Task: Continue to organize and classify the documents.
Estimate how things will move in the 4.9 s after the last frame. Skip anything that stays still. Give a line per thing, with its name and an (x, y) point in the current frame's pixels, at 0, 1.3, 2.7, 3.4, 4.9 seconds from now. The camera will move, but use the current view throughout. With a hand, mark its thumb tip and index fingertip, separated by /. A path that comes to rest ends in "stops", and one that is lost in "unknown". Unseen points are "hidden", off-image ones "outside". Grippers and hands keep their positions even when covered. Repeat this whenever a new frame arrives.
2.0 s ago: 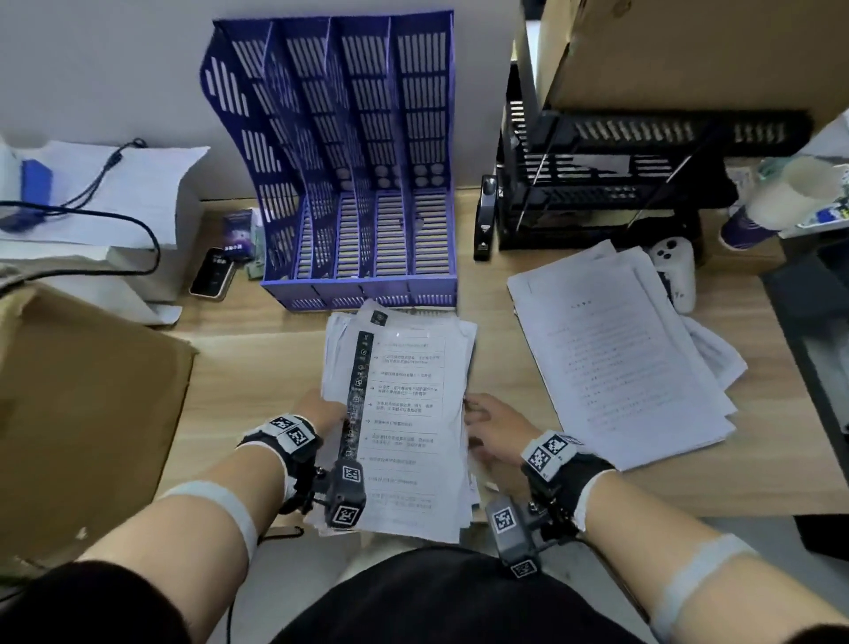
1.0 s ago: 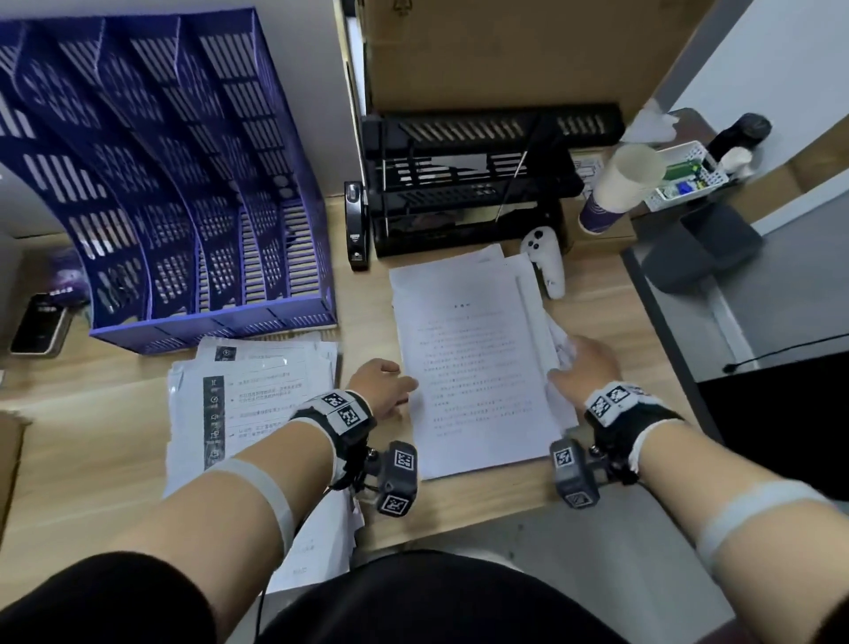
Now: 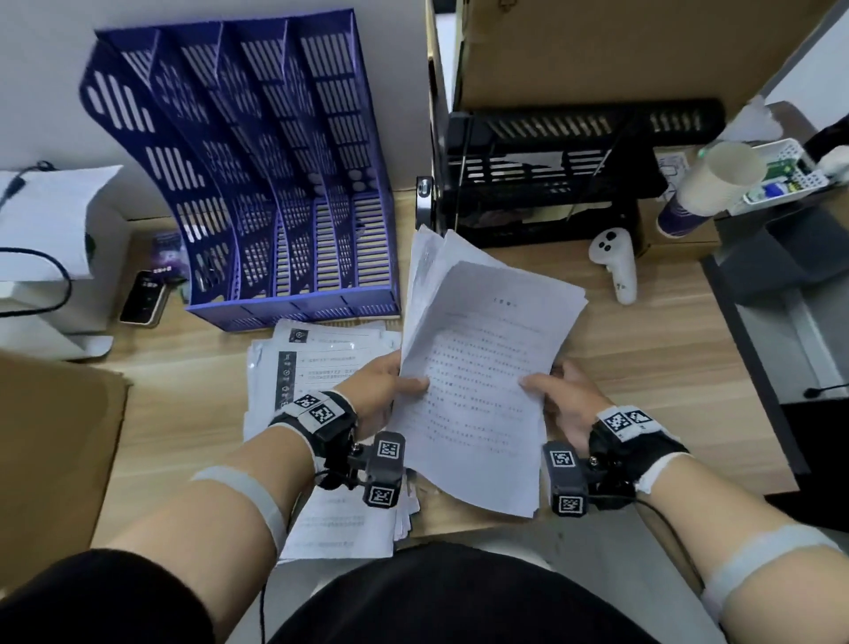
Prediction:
titled text document: (483, 378) (328, 469) (338, 365) (346, 440) (400, 445)
left hand: (426, 389)/(435, 374) (275, 449)/(280, 424) (268, 371)/(268, 337) (272, 443)/(274, 424) (294, 452)/(290, 419)
right hand: (522, 383)/(534, 365) (371, 444)/(377, 410) (367, 394)/(375, 372) (386, 439)/(386, 427) (455, 457)/(452, 460)

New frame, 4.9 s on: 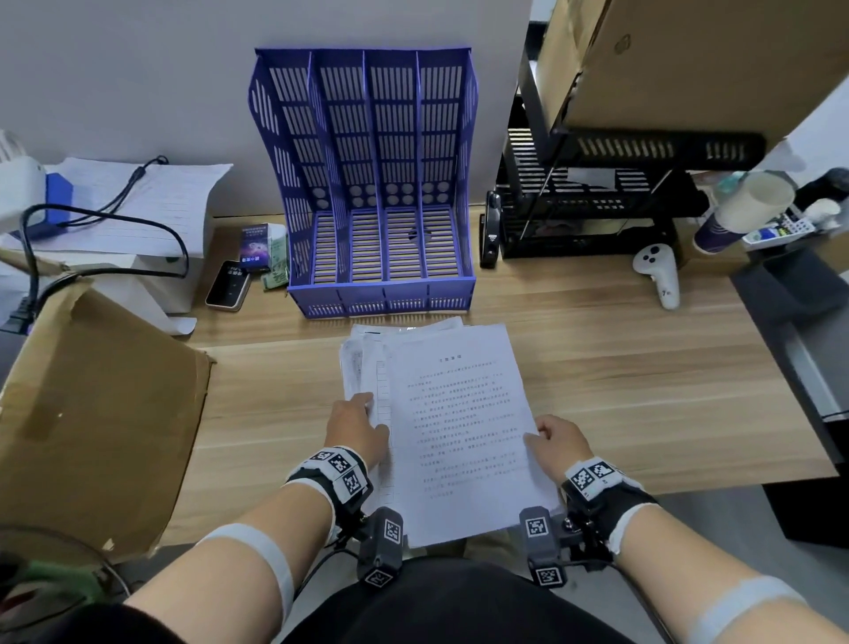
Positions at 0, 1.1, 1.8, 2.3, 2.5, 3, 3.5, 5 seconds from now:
titled text document: (464, 432) (574, 384) stops
table form sheets: hidden (457, 430) (373, 413) (265, 423) (274, 423) (259, 414) stops
densely printed sheets: hidden (418, 368) (418, 368) (380, 440) (379, 442) (429, 441) (473, 437) (782, 397)
left hand: (379, 426)/(369, 398) (393, 433)/(395, 418) (325, 431)/(321, 416) (191, 452)/(193, 433) (209, 447)/(191, 397) (349, 426)/(358, 411) (417, 436)/(405, 418) (618, 369)/(624, 362)
right hand: (531, 434)/(529, 437) (515, 427)/(515, 428) (426, 414)/(429, 401) (481, 426)/(497, 407) (494, 425)/(495, 415) (535, 412)/(530, 414) (527, 444)/(525, 441) (797, 463)/(803, 461)

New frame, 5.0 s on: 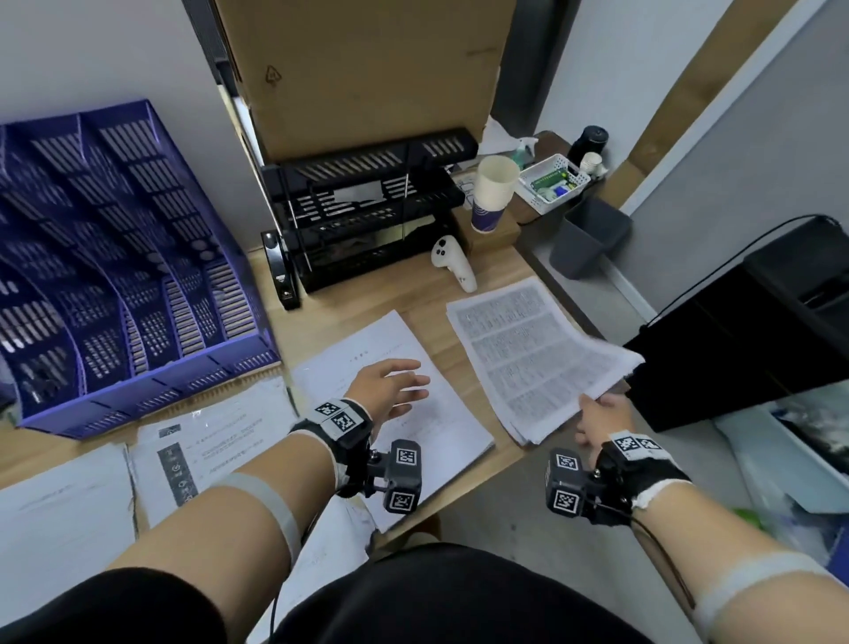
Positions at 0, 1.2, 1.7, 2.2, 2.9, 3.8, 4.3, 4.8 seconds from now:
sheets with black side stripe: (219, 445) (311, 491) (320, 475) (311, 483) (309, 489) (350, 447) (311, 492) (282, 490)
densely printed sheets: (537, 356) (460, 397) stops
contract with cover page: hidden hidden hidden hidden hidden (198, 523) (156, 507) outside
left hand: (414, 377)/(421, 366) (174, 539)/(183, 519) (175, 540)/(195, 516) (179, 534)/(171, 512) (182, 531)/(195, 503) (179, 532)/(150, 517) (195, 523)/(184, 530) outside
right hand: (585, 398)/(590, 395) (340, 480)/(348, 482) (350, 465)/(361, 474) (343, 475)/(350, 475) (334, 478)/(342, 477) (373, 436)/(371, 423) (335, 469)/(331, 461) (319, 461)/(313, 458)

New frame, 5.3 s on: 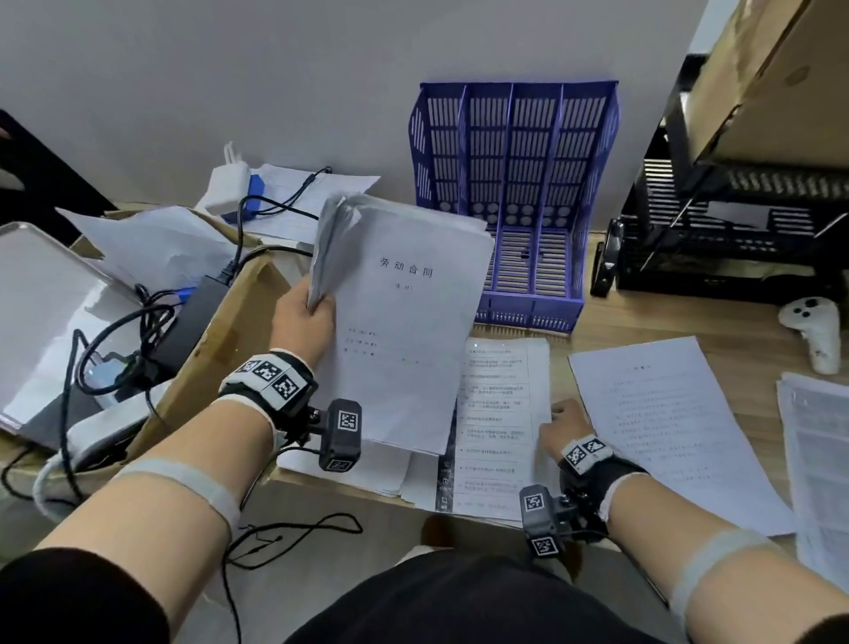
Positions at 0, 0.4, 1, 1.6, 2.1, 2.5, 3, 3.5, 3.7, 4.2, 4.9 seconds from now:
sheets with black side stripe: (497, 425) hidden hidden (470, 375) (470, 375) (470, 375) (514, 430) (548, 434) (560, 428) (526, 425) (450, 369)
contract with cover page: (395, 325) (489, 392) (520, 436) (552, 440) (625, 442) (676, 433) (692, 433) stops
sparsely printed signature page: hidden hidden hidden hidden hidden hidden hidden (468, 387) (468, 396) (366, 352) (520, 426)
left hand: (328, 297)/(334, 301) (430, 350)/(428, 345) (454, 429)/(460, 424) (490, 430)/(481, 410) (535, 425)/(540, 423) (473, 410)/(449, 390) (463, 392)/(460, 418) (470, 433)/(459, 414) (443, 411)/(443, 386) (322, 378)/(315, 348) (452, 426)/(457, 400)
right hand: (538, 430)/(545, 423) (562, 371)/(530, 390) (568, 480)/(579, 481) (623, 471)/(625, 474) (700, 476)/(689, 459) (706, 445)/(709, 419) (578, 457)/(585, 456) (622, 460)/(622, 454) (639, 455)/(627, 450) (595, 448)/(583, 438) (568, 432)/(587, 439)

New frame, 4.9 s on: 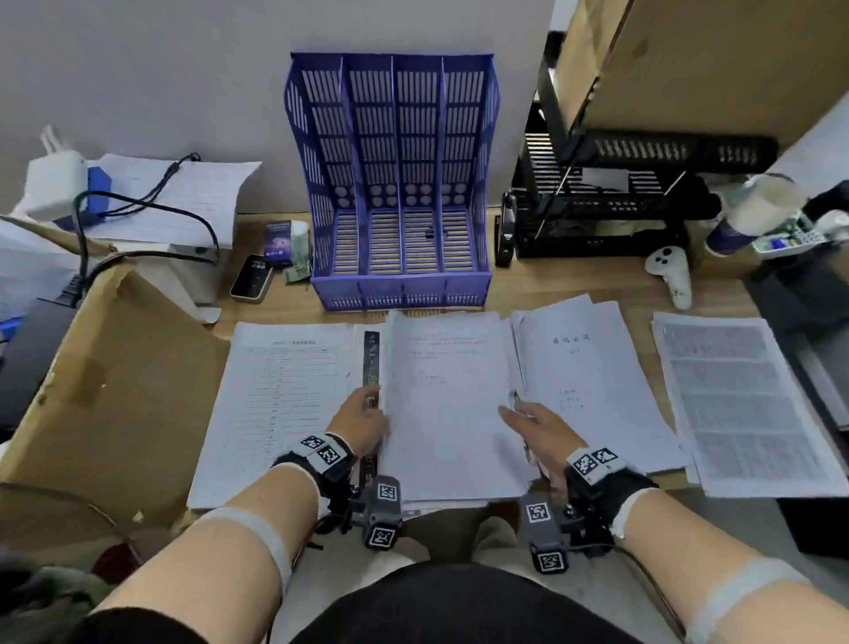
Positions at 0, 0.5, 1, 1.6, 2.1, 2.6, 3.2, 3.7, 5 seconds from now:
sparsely printed signature page: (451, 405) (453, 409) (454, 412) (451, 411) (485, 412) (570, 374) (608, 365) (608, 365) hidden
off-white text page: hidden hidden hidden hidden (399, 365) (399, 365) (460, 406) (500, 401) (588, 333)
white full-text pages: hidden hidden hidden hidden hidden hidden hidden (406, 362) (449, 408)
left hand: (384, 419)/(385, 391) (376, 430)/(386, 398) (382, 422)/(392, 397) (384, 417)/(379, 408) (393, 413)/(401, 399) (389, 409)/(378, 386) (386, 402)/(390, 380) (429, 412)/(429, 404) (382, 397)/(382, 382)
right hand: (495, 400)/(513, 403) (499, 441)/(514, 441) (511, 439)/(515, 437) (519, 450)/(515, 438) (544, 421)/(545, 428) (640, 398)/(628, 380) (529, 410)/(531, 403) (543, 398)/(540, 391) (515, 418)/(510, 409)

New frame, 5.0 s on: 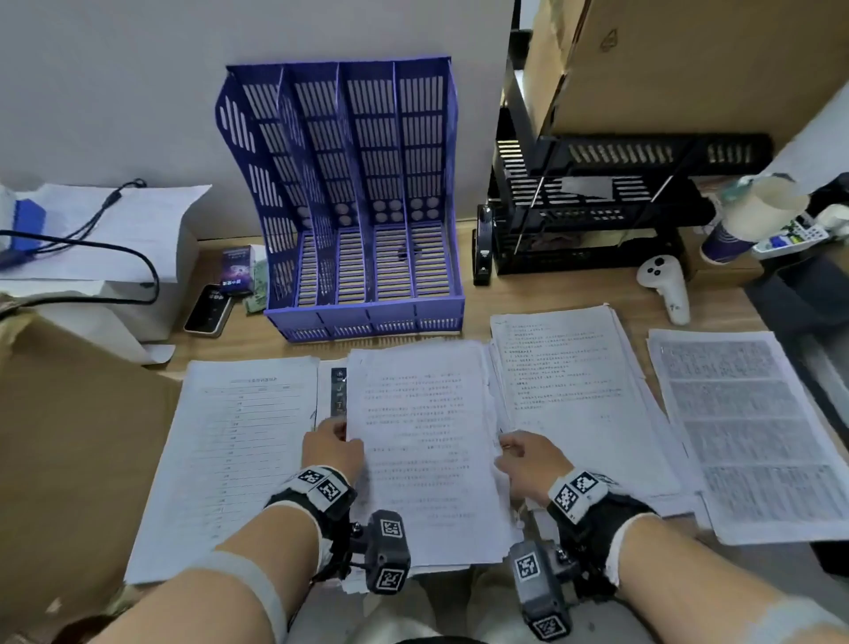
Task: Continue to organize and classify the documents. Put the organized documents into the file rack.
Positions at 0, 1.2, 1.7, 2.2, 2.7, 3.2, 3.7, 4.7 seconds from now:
white full-text pages: (424, 451) (455, 423) (453, 445) (435, 457) (438, 455) (442, 457) (436, 460) (424, 473)
left hand: (350, 441)/(352, 421) (388, 393)/(334, 318) (377, 435)/(357, 428) (372, 435)/(366, 402) (385, 417)/(381, 400) (389, 432)/(395, 410) (379, 439)/(381, 424) (379, 450)/(361, 392)
right hand: (499, 461)/(494, 447) (531, 382)/(514, 389) (539, 423)/(536, 435) (510, 458)/(512, 467) (507, 462)/(507, 467) (513, 468)/(512, 454) (505, 480)/(512, 461) (487, 500)/(492, 495)

